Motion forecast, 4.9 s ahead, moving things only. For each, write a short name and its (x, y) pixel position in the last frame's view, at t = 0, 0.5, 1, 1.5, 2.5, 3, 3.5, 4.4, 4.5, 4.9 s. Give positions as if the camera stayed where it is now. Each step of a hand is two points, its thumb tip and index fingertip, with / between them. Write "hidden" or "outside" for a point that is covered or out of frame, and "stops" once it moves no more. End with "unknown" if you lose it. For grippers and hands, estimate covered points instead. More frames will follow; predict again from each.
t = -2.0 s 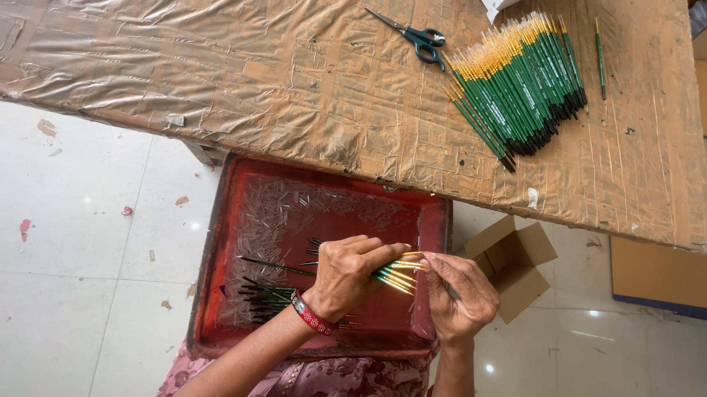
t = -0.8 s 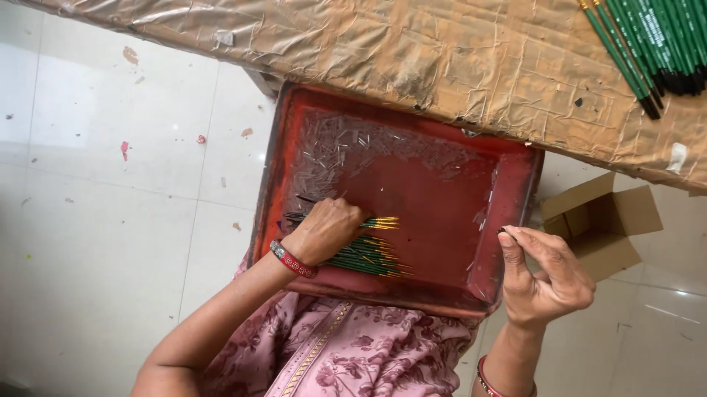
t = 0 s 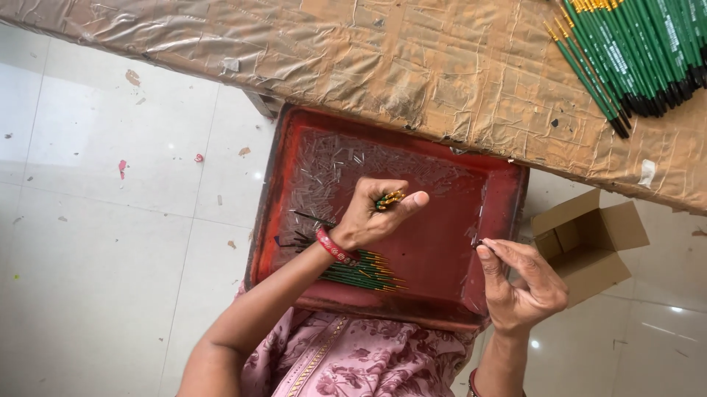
bunch of green paintbrushes: (384, 203) (426, 207) (424, 212) (414, 225) stops
left hand: (424, 198)/(385, 209) (456, 209)/(446, 216) (458, 216)/(449, 234) (459, 231)/(444, 223) (441, 238)/(441, 220) (439, 236)/(440, 219) (443, 237)/(440, 220) (445, 239)/(443, 222) (446, 237)/(443, 221) (435, 227)/(443, 216)
right hand: (483, 243)/(495, 241) (488, 241)/(499, 237) (496, 238)/(505, 234) (494, 237)/(505, 233) (485, 235)/(494, 231) (482, 236)/(492, 232) (481, 235)/(491, 231) (478, 236)/(488, 231) (475, 237)/(486, 231) (470, 237)/(480, 230)

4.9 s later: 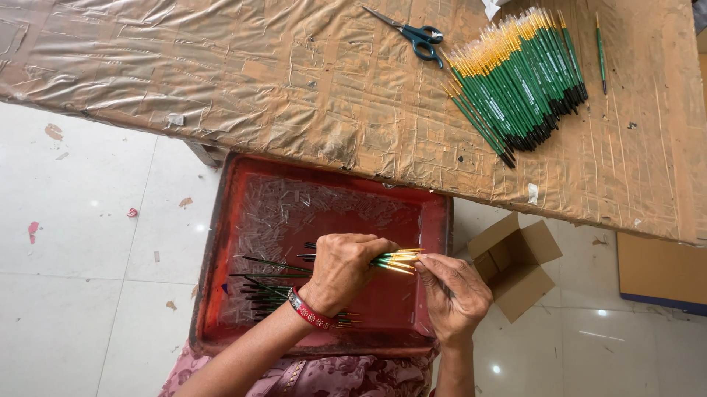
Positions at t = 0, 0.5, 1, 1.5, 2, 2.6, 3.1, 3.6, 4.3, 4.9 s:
left hand: (387, 257)/(393, 246) (400, 261)/(389, 253) (400, 260)/(381, 255) (400, 262)/(384, 255) (394, 263)/(392, 249) (388, 257)/(393, 245) (395, 260)/(384, 254) stops
right hand: (418, 263)/(425, 255) (430, 257)/(438, 254) (430, 255)/(438, 252) (429, 255)/(437, 252) (424, 257)/(432, 251) (418, 262)/(425, 253) (428, 255)/(436, 252) stops

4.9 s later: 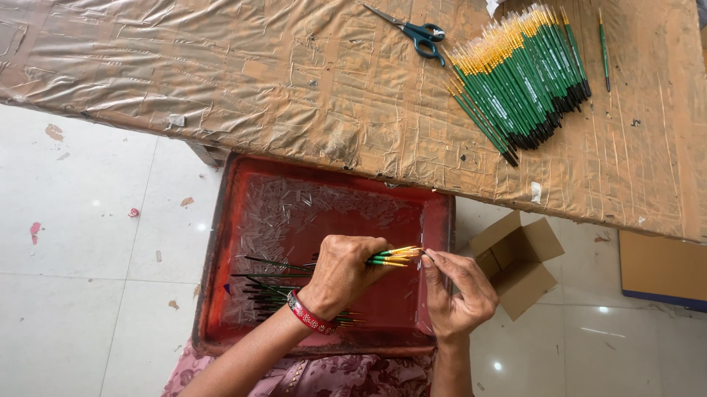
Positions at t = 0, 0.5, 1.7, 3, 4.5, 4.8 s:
bunch of green paintbrushes: (369, 259) (370, 262) (311, 278) (359, 261) (370, 266) (370, 268)
small dark blade: (422, 251) (421, 252) (434, 260) (427, 266) (425, 262) (424, 261)
left hand: (393, 262)/(382, 256) (389, 264)/(384, 256) (327, 277)/(311, 276) (403, 263)/(397, 265) (398, 272)/(392, 254) (396, 273)/(392, 254)

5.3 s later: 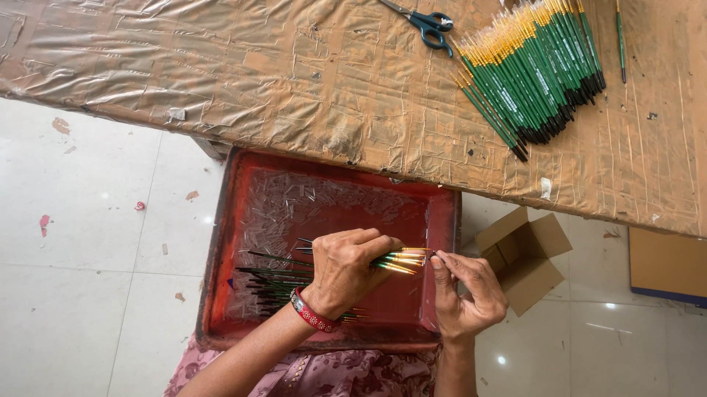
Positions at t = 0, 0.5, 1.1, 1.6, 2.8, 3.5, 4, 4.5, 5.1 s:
bunch of green paintbrushes: (373, 260) (373, 260) (371, 262) (367, 258) (322, 251) (347, 251) (375, 249) (371, 252) (371, 257)
left hand: (397, 265)/(397, 245) (400, 263)/(398, 246) (396, 261)/(396, 244) (386, 259)/(387, 246) (349, 244)/(343, 246) (379, 252)/(375, 266) (414, 247)/(399, 263) (409, 258)/(410, 249) (411, 262)/(398, 250)
right hand: (435, 255)/(444, 253) (429, 254)/(438, 251) (421, 257)/(430, 252) (421, 266)/(427, 258) (436, 266)/(446, 263) (427, 263)/(437, 257) (446, 261)/(453, 256) (443, 259)/(452, 255) (435, 258)/(446, 254)

